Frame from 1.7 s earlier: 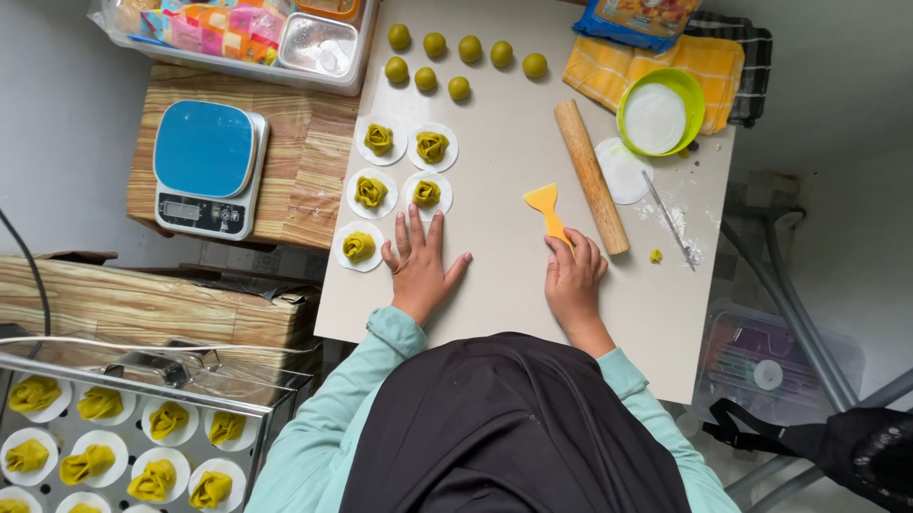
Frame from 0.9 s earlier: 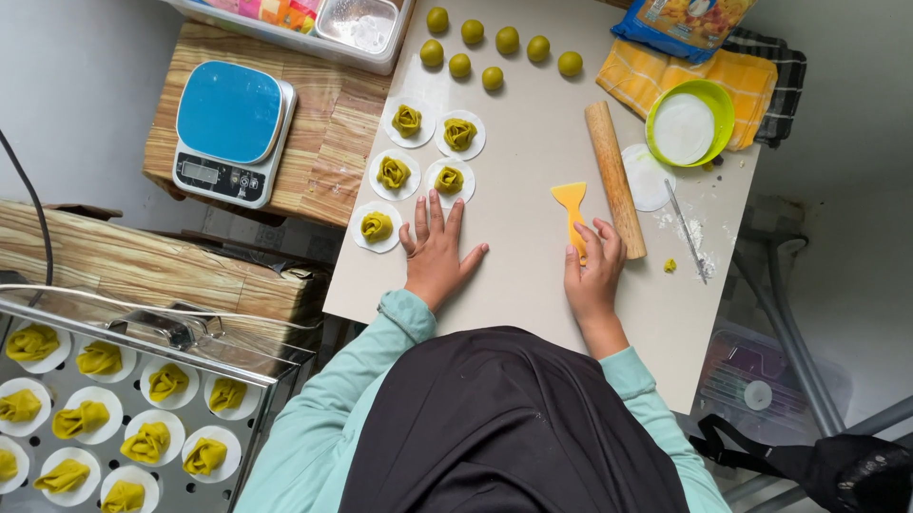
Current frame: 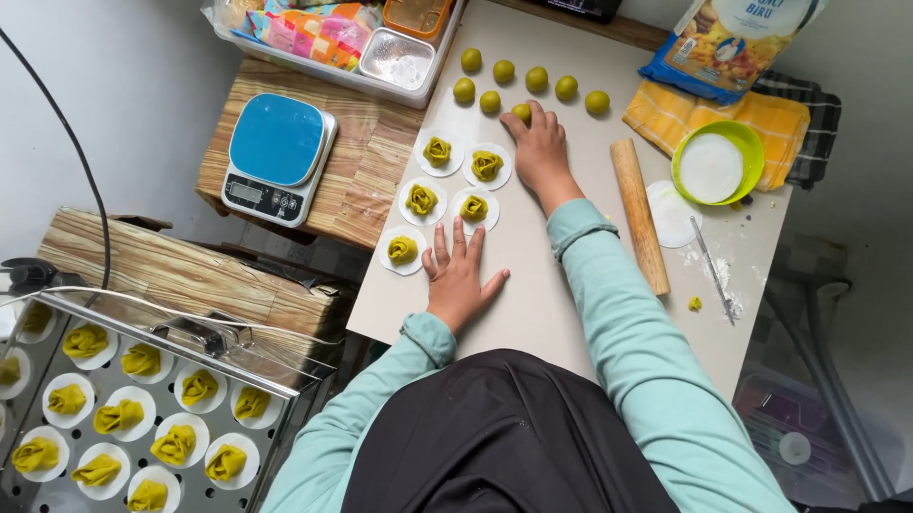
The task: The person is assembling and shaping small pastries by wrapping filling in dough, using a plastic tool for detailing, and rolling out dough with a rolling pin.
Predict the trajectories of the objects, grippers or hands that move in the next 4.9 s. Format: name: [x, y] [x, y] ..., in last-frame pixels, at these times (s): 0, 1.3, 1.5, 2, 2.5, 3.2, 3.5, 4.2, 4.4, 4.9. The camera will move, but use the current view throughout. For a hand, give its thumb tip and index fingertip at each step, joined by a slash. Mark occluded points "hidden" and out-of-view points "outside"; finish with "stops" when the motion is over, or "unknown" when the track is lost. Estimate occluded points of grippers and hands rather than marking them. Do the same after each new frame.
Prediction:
yellow-green dough ball: [522, 114] [571, 184] [568, 197] [539, 267] [543, 268] [538, 279] [534, 269] stops
left hand: [509, 273]/[480, 230] [508, 279]/[473, 233] [506, 281]/[471, 234] [536, 279]/[527, 269] [544, 264]/[535, 277] [545, 273]/[538, 278] [535, 258]/[533, 270] [539, 261]/[538, 278] stops
right hand: [523, 132]/[503, 118] [564, 185]/[584, 170] [559, 199]/[573, 189] [534, 271]/[542, 253] [562, 264]/[544, 261] [550, 276]/[542, 285] [535, 284]/[540, 285] [547, 279]/[538, 280] [548, 278]/[540, 281] [549, 269]/[541, 282]

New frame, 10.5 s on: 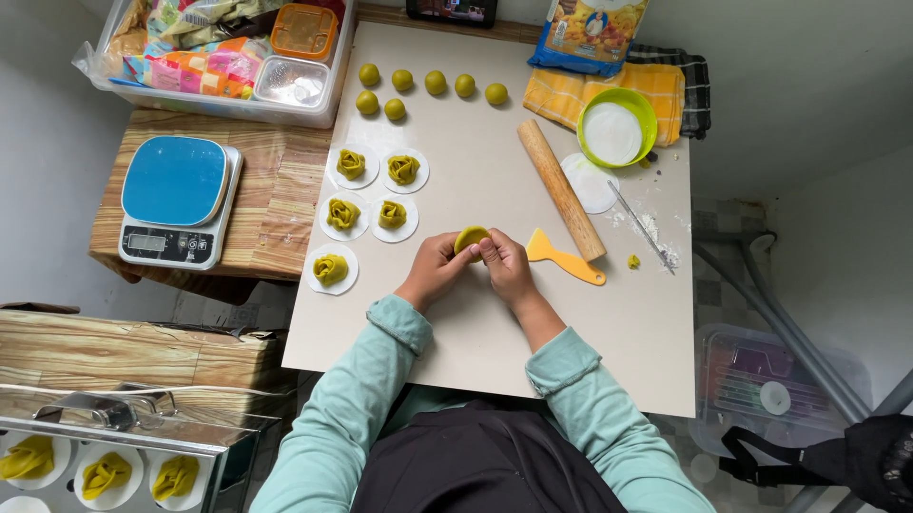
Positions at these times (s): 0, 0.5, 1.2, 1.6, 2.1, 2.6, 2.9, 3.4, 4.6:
left hand: [479, 244]/[476, 259] [464, 233]/[469, 255] [464, 238]/[466, 262] [469, 235]/[471, 258] [480, 250]/[477, 264] [467, 231]/[474, 249] [477, 243]/[476, 257] [469, 234]/[474, 249] [471, 237]/[473, 251]

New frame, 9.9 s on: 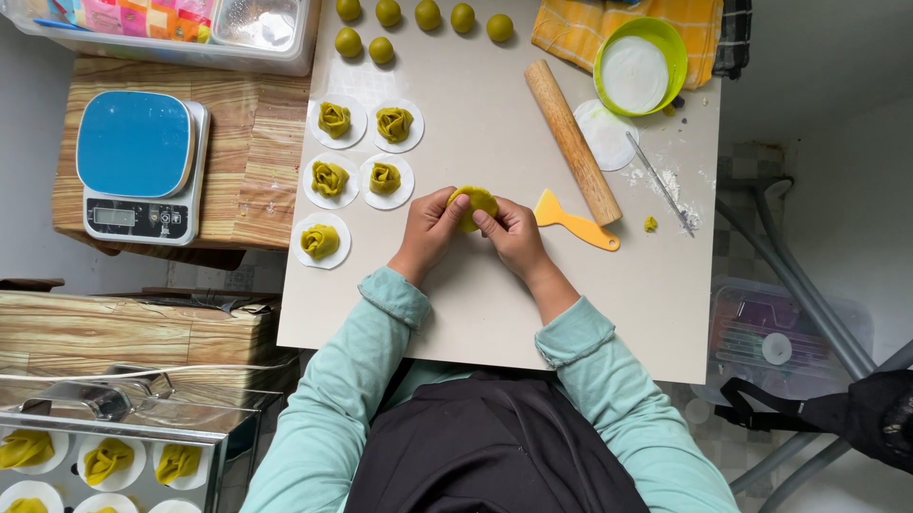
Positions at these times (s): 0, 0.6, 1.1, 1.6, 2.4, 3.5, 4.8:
left hand: [462, 194]/[469, 216] [473, 204]/[474, 226] [461, 196]/[467, 220] [459, 194]/[468, 216] [479, 206]/[478, 203] stops
right hand: [475, 211]/[480, 228] [499, 196]/[487, 215] [487, 200]/[480, 217] [486, 206]/[481, 221] [488, 198]/[485, 213] [497, 199]/[491, 208] [485, 204]/[487, 198]

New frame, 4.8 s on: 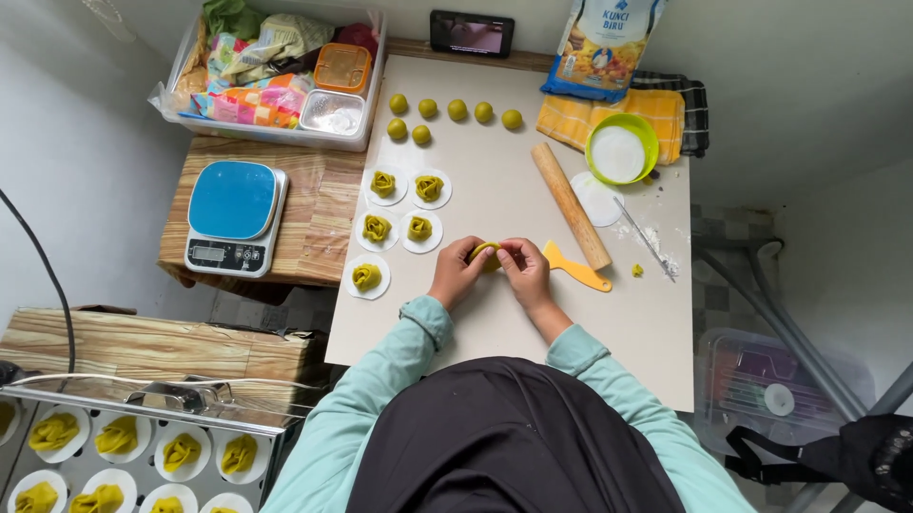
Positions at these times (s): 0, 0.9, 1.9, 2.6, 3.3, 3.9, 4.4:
yellow plastic scraper: [572, 266] [572, 266] [572, 266] [572, 266] [572, 266] [641, 314] [634, 311]
yellow-green dough ball: [486, 255] [496, 253] [498, 254] [500, 252] stops
left hand: [490, 249]/[488, 251] [496, 249]/[494, 252] [494, 249]/[491, 262] [495, 258]/[493, 258] [527, 293]/[520, 255] [522, 289]/[517, 252] [501, 251]/[504, 235]
right hand: [499, 249]/[501, 244] [506, 243]/[503, 241] [503, 249]/[505, 250] [503, 249]/[502, 239] [545, 316]/[555, 286] [578, 292]/[587, 273] [568, 251]/[585, 222]

